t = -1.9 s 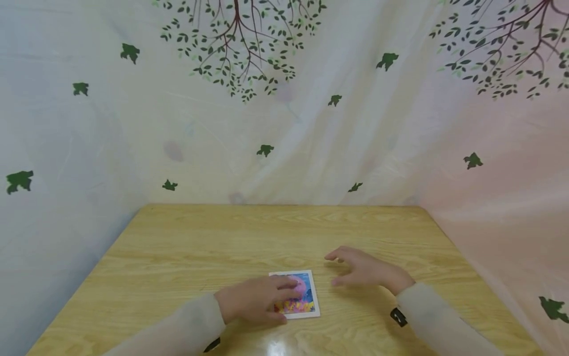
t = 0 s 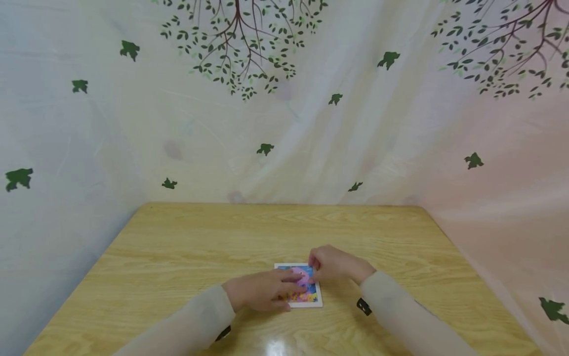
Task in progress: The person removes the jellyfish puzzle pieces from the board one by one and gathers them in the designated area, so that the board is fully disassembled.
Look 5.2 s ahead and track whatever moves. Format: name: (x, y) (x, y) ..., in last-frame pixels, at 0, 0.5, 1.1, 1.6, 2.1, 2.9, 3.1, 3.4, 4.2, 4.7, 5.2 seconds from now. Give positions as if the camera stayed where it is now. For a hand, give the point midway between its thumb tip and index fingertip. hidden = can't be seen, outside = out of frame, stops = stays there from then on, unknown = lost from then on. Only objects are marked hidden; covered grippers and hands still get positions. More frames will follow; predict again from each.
blue and pink corner puzzle piece: (308, 271) (308, 269) (307, 269) (311, 264) (340, 257) (384, 256) (389, 258) stops
left hand: (298, 298) (298, 298) (299, 297) (299, 297) (299, 297) (299, 297) (299, 297) (299, 297) (297, 299) (295, 300) (286, 299)
right hand: (312, 275) (311, 274) (309, 271) (312, 264) (339, 255) (383, 255) (389, 258) (391, 259) (383, 253) (356, 254) (326, 258)

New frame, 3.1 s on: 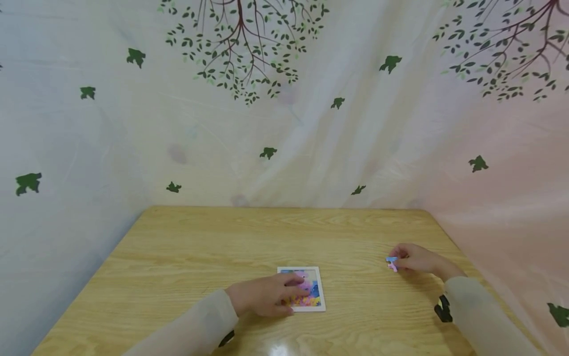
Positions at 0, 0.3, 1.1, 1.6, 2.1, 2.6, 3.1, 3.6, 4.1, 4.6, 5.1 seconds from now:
left hand: (302, 301) (302, 301) (300, 303) (298, 303) (289, 302) stops
right hand: (392, 262) (395, 262) (387, 256) (359, 257) (328, 261) (312, 272) (306, 276) (304, 278) (305, 277) (300, 273) (301, 276)

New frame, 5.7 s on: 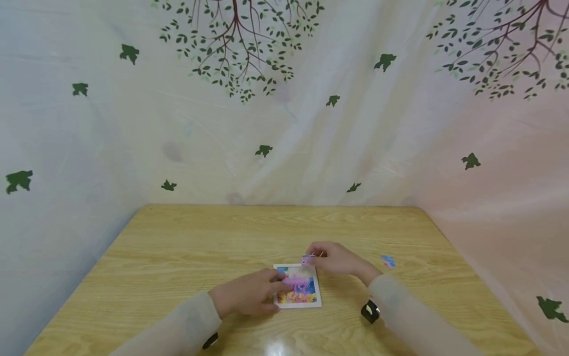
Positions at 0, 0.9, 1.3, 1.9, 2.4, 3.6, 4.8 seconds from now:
pink jellyfish face puzzle piece: (308, 260) (365, 258) (369, 259) (369, 259) (371, 261) hidden (372, 261)
right hand: (307, 260) (363, 255) (369, 257) (369, 257) (369, 258) (338, 254) (291, 274)

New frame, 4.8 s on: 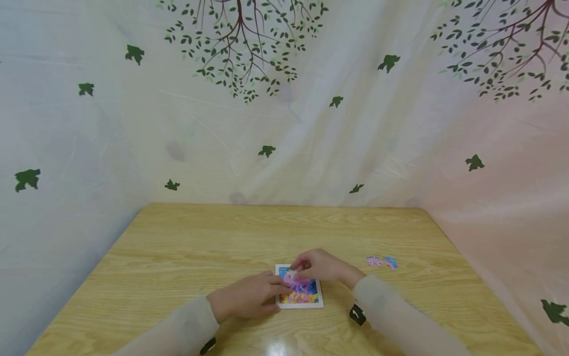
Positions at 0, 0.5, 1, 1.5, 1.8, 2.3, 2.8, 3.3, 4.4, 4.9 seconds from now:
blue and pink corner puzzle piece: (284, 273) (285, 273) (284, 272) (284, 270) (296, 262) (332, 255) (354, 261) (356, 260) stops
right hand: (293, 274) (291, 272) (289, 267) (287, 266) (298, 257) (331, 249) (352, 255) (356, 257) (354, 255) (339, 261)

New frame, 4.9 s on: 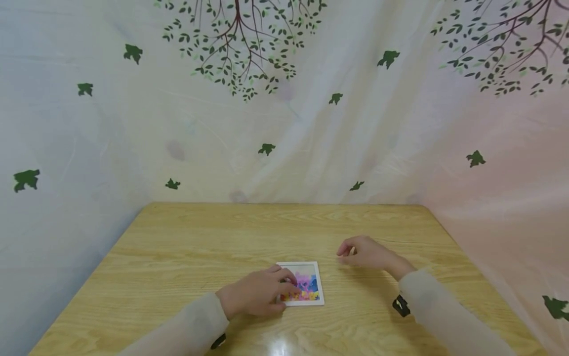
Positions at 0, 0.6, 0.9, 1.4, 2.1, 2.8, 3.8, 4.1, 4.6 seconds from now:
dark blue and pink edge puzzle piece: (311, 282) (311, 282) (311, 282) (311, 282) (310, 281) (310, 278) (356, 272) (385, 275) (400, 279)
right hand: (340, 259) (317, 276) (312, 280) (310, 284) (311, 282) (309, 279) (355, 272) (381, 272) (399, 276)

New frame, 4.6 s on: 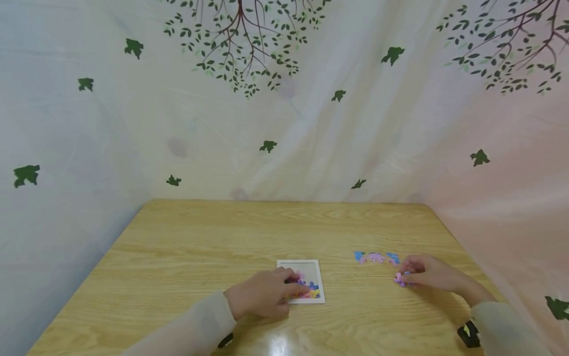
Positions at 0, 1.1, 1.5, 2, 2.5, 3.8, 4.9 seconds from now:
pink tentacle center puzzle piece: (302, 281) (302, 281) (302, 281) (302, 281) (302, 281) (301, 281) (316, 273)
right hand: (401, 276) (397, 272) (392, 266) (370, 263) (338, 264) (303, 279) (315, 270)

